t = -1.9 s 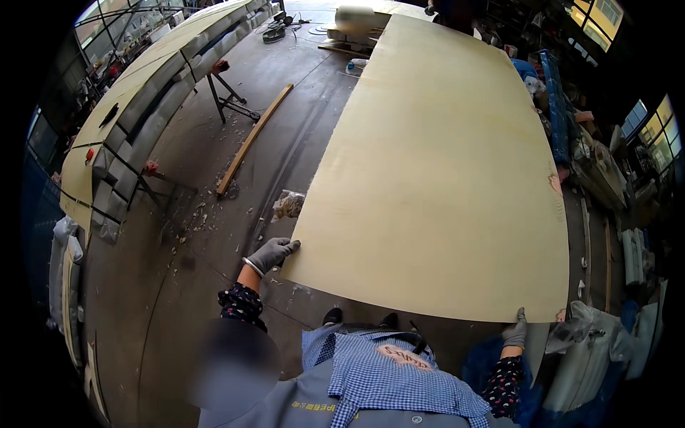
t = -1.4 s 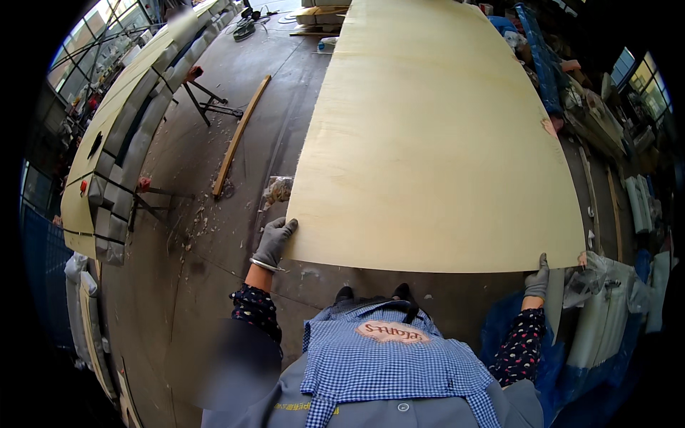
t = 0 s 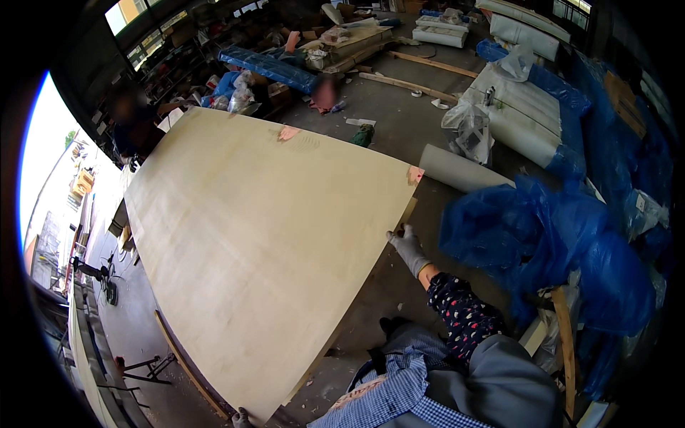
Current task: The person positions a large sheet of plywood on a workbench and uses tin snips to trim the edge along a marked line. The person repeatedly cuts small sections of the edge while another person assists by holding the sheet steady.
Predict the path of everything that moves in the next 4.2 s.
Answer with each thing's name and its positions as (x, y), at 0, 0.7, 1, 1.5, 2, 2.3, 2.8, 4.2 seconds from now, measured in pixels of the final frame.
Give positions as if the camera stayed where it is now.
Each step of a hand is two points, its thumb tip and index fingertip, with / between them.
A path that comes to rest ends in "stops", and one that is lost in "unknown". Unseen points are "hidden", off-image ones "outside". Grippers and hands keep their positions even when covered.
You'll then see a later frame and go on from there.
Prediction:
large plywood sheet: (241, 214) (276, 155) (288, 134) (286, 139) (267, 145) (261, 148) (215, 221) (215, 221)
left hand: (244, 409)/(242, 408) (333, 225)/(312, 215) (350, 195)/(328, 187) (351, 196)/(329, 187) (358, 190)/(335, 185) (360, 188)/(336, 184) (361, 187)/(338, 184) (393, 365)/(389, 366)
right hand: (387, 232)/(398, 226) (383, 180)/(388, 180) (384, 183)/(386, 187) (384, 183)/(386, 191) (391, 180)/(388, 186) (392, 177)/(390, 184) (392, 178)/(392, 184) (353, 202)/(341, 190)

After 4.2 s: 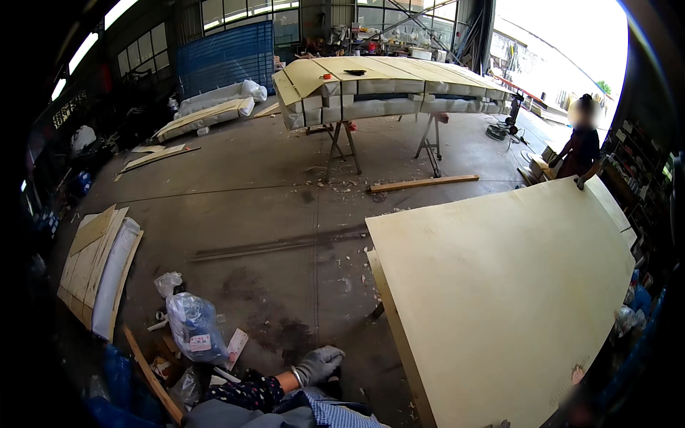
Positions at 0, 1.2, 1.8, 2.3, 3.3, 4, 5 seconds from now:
yellow and black handled snips: (355, 72) (355, 72) (355, 72) (351, 71) (348, 128) (277, 211) (232, 376)
left hand: (340, 360)/(341, 356) (264, 231)/(263, 235) (279, 208)/(278, 212) (281, 177)/(282, 179) (289, 166)/(289, 168) (331, 186)/(331, 188) (324, 383)/(328, 390)
right hand: (490, 418)/(506, 413) (317, 161)/(316, 155) (340, 96)/(340, 90) (355, 79)/(359, 70) (343, 130)/(345, 133) (275, 213)/(284, 213) (225, 373)/(239, 383)

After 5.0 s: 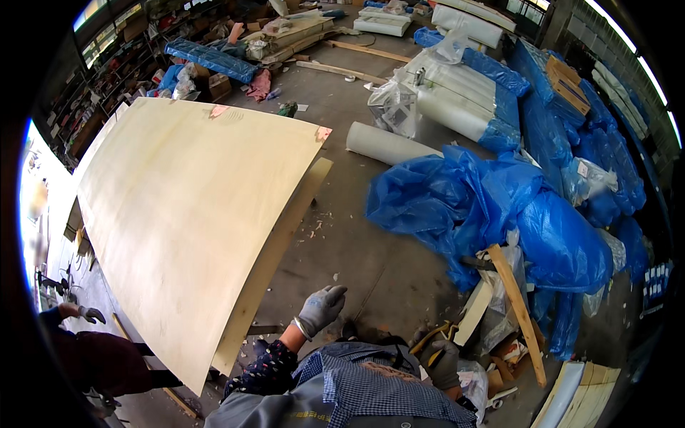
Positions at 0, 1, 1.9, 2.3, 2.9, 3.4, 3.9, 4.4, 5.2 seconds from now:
yellow and black handled snips: (430, 342) (358, 113) (296, 110) (284, 108) (275, 116) (271, 114) (269, 118) stops
left hand: (341, 299)/(343, 290) (288, 144)/(271, 137) (286, 138)/(272, 143) (286, 140)/(274, 147) (283, 135)/(275, 142) (282, 134)/(274, 142) unknown
right hand: (437, 347)/(428, 333) (370, 121)/(355, 124) (308, 100)/(300, 115) (295, 97)/(288, 113) (284, 104)/(278, 119) (279, 103)/(274, 116) (279, 107)/(272, 122) (281, 107)/(271, 121) (284, 112)/(281, 118)

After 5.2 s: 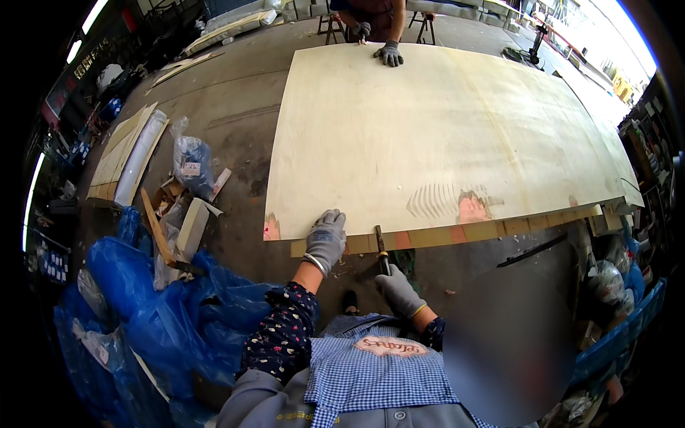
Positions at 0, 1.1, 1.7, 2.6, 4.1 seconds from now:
yellow and black handled snips: (383, 258) (380, 262) (374, 287) (385, 257) (390, 276)
left hand: (343, 232)/(342, 216) (383, 260)/(385, 261) (380, 288)/(373, 287) (393, 257)/(393, 258) (398, 277)/(391, 283)
right hand: (378, 279)/(381, 273) (375, 291)/(368, 285) (372, 313)/(365, 304) (377, 285)/(384, 267) (395, 302)/(398, 274)

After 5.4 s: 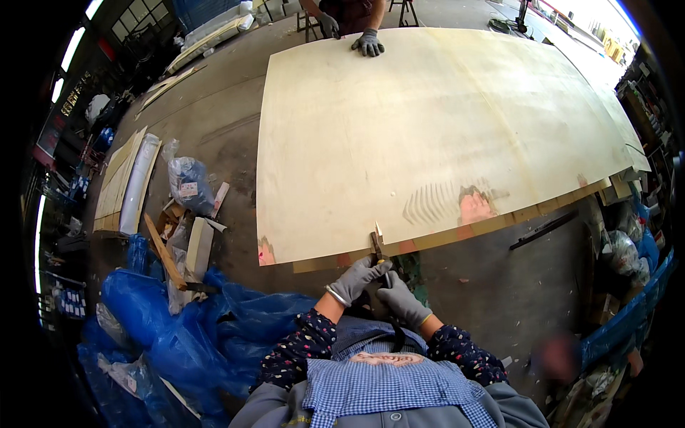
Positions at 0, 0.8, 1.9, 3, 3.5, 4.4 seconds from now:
yellow and black handled snips: (381, 264) (381, 269) (384, 267) (387, 265) (400, 293) (387, 261)
left hand: (389, 264)/(390, 264) (386, 267)/(390, 265) (392, 269)/(388, 264) (402, 263)/(387, 267) (411, 296)/(409, 301) (396, 260)/(396, 266)
right hand: (379, 292)/(382, 281) (379, 302)/(374, 279) (380, 298)/(389, 272) (404, 289)/(381, 281) (405, 311)/(412, 282) (387, 288)/(392, 268)

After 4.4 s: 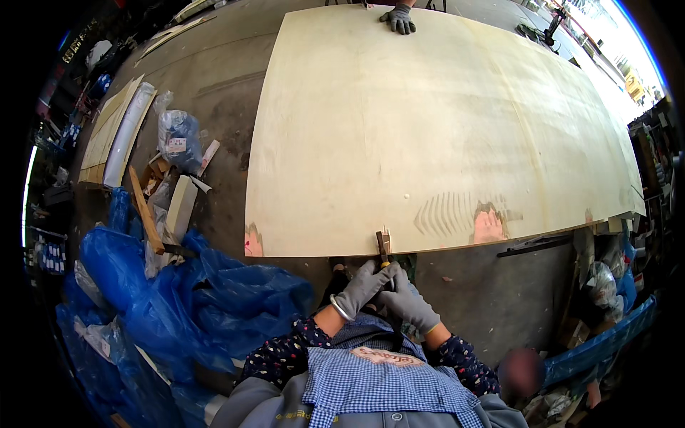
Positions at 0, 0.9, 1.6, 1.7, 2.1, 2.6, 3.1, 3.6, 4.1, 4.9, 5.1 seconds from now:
yellow and black handled snips: (384, 264) (381, 265) (384, 265) (384, 265) (382, 265) (372, 289) (382, 272) (381, 266) (383, 266) (384, 281) (382, 291)
left hand: (395, 266)/(392, 270) (394, 270)/(392, 265) (395, 271)/(396, 263) (391, 273)/(395, 264) (393, 269)/(386, 267) (384, 289)/(376, 284) (391, 278)/(385, 268) (390, 266)/(391, 262) (401, 266)/(388, 267) (397, 285)/(394, 284) (396, 298)/(386, 299)
right hand: (381, 294)/(387, 271) (373, 288)/(374, 282) (378, 293)/(381, 280) (379, 295)/(381, 283) (380, 301)/(367, 293) (368, 318)/(363, 300) (375, 306)/(385, 277) (364, 294)/(375, 279) (393, 297)/(370, 287) (379, 300)/(397, 272) (385, 315)/(399, 282)

